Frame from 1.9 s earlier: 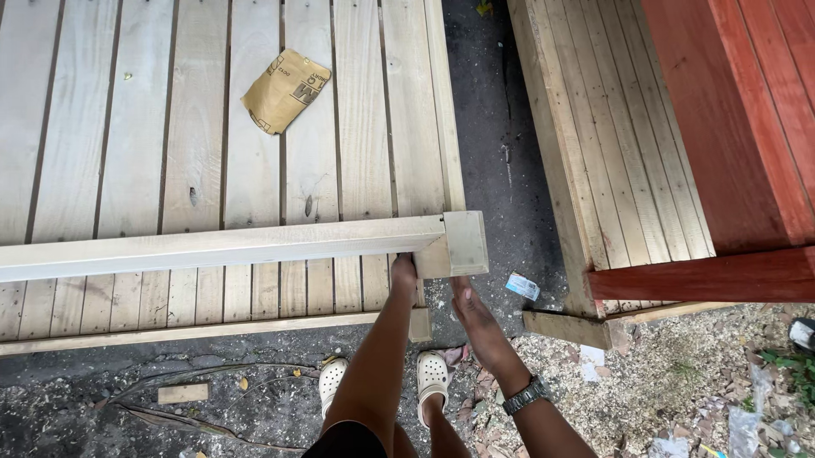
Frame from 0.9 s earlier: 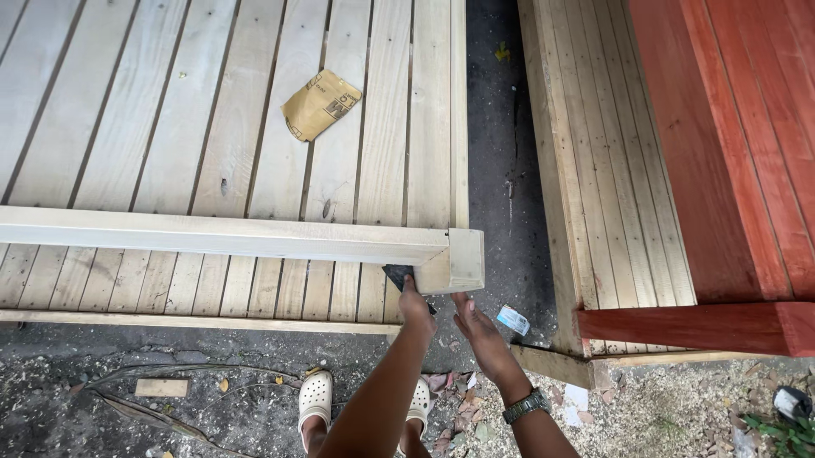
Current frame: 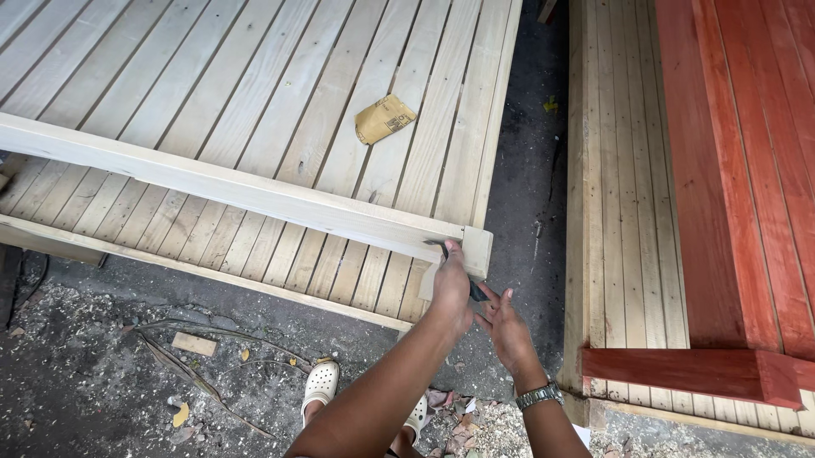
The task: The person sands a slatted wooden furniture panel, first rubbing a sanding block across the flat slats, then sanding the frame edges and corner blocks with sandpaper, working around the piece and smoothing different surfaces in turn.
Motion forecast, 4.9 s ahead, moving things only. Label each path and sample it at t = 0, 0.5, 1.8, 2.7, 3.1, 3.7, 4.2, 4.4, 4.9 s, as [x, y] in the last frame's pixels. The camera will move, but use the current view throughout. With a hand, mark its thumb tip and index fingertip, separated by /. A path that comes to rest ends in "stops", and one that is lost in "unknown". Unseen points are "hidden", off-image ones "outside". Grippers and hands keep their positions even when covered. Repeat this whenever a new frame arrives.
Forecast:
sandpaper sheet with dark grit and yellow backing: [448, 267] [451, 271] [457, 294] [449, 291] [453, 287] [416, 138] [460, 227] [460, 225] [446, 240]
left hand: [448, 251]/[463, 260] [436, 256]/[462, 257] [413, 285]/[434, 268] [408, 281]/[427, 261] [412, 269]/[433, 251] [382, 153]/[413, 145] [509, 257]/[492, 237] [503, 259]/[485, 238] [492, 265]/[484, 243]
right hand: [510, 290]/[479, 287] [516, 297]/[488, 296] [513, 328]/[485, 318] [509, 328]/[482, 319] [491, 321]/[469, 311] [519, 292]/[487, 279] [523, 285]/[496, 274] [511, 279]/[487, 270] [506, 279]/[481, 269]

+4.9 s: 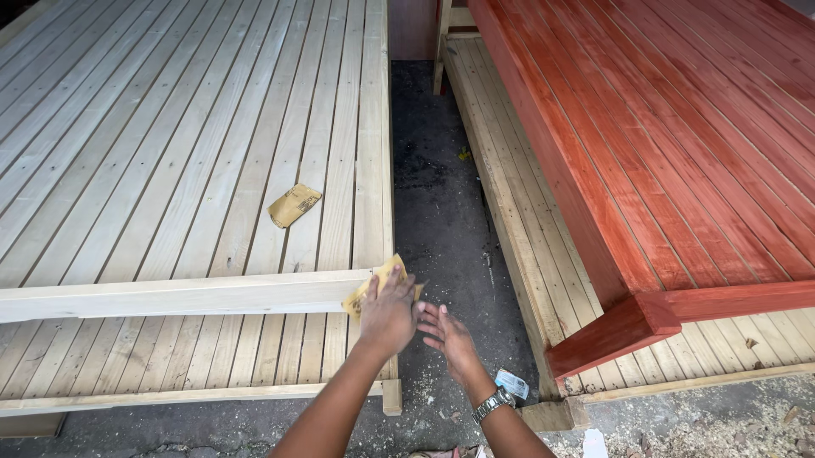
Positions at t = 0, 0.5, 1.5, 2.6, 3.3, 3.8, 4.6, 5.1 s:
sandpaper sheet with dark grit and yellow backing: [378, 288] [380, 285] [280, 286] [323, 291] [30, 309] [249, 283] [210, 305] [63, 314]
left hand: [423, 296]/[413, 281] [422, 293]/[414, 278] [319, 295]/[313, 259] [363, 293]/[362, 258] [82, 301]/[93, 273] [287, 275]/[307, 255] [268, 287]/[265, 265] [127, 304]/[132, 271]
right hand: [443, 306]/[424, 306] [442, 309]/[423, 307] [462, 322]/[454, 314] [359, 297]/[364, 283] [343, 301]/[357, 261] [335, 309]/[351, 262] [333, 312]/[342, 265] [366, 299]/[373, 268]

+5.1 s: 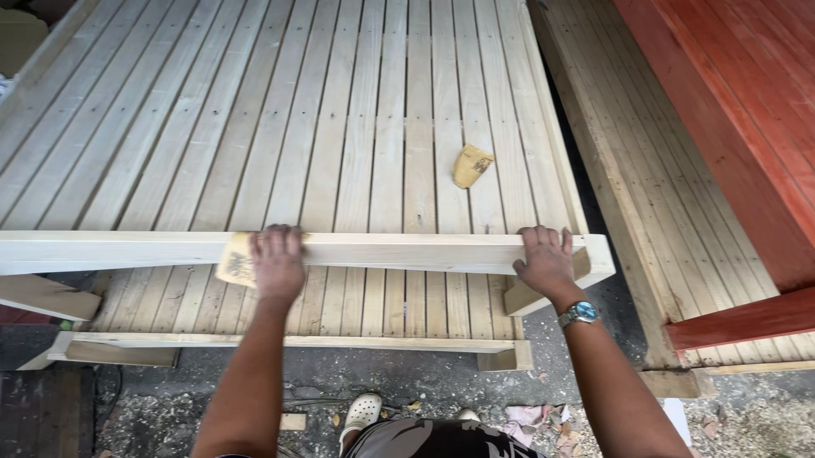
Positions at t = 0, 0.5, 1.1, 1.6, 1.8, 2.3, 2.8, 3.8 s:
sandpaper sheet with dark grit and yellow backing: [246, 260] [334, 258] [149, 255] [88, 256] [118, 260] [294, 248] [353, 250] [334, 238]
left hand: [297, 254]/[300, 222] [375, 253]/[380, 223] [203, 247]/[201, 208] [144, 254]/[150, 211] [171, 262]/[168, 212] [317, 261]/[351, 228] [385, 265]/[408, 227] [351, 268]/[382, 260]
right hand: [517, 264]/[523, 233] [413, 264]/[407, 224] [395, 259]/[391, 229] [385, 260]/[379, 231] [380, 263]/[374, 230] [439, 267]/[443, 224] [492, 310]/[505, 270] [487, 314]/[503, 278]

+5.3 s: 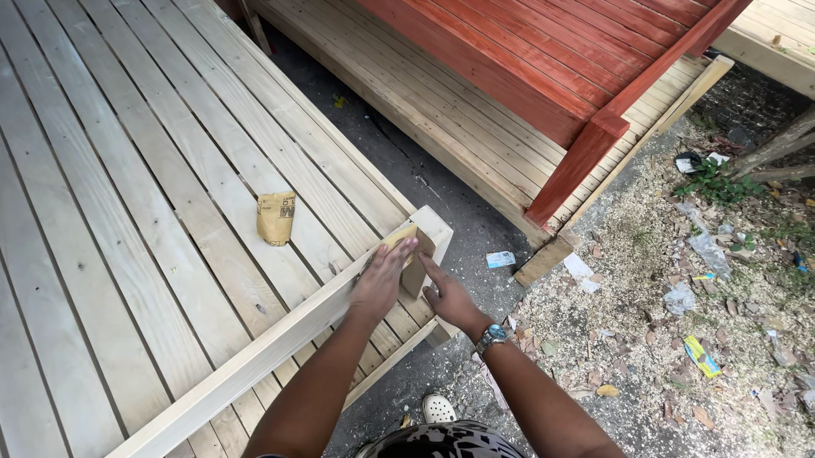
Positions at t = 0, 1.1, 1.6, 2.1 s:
sandpaper sheet with dark grit and yellow backing: [397, 243] hidden [237, 391] [336, 345]
left hand: [387, 279]/[404, 251] [382, 291]/[399, 265] [245, 402]/[281, 373] [369, 342]/[370, 318]
right hand: [424, 291]/[420, 252] [433, 300]/[436, 261] [398, 306]/[406, 265] [432, 311]/[437, 280]

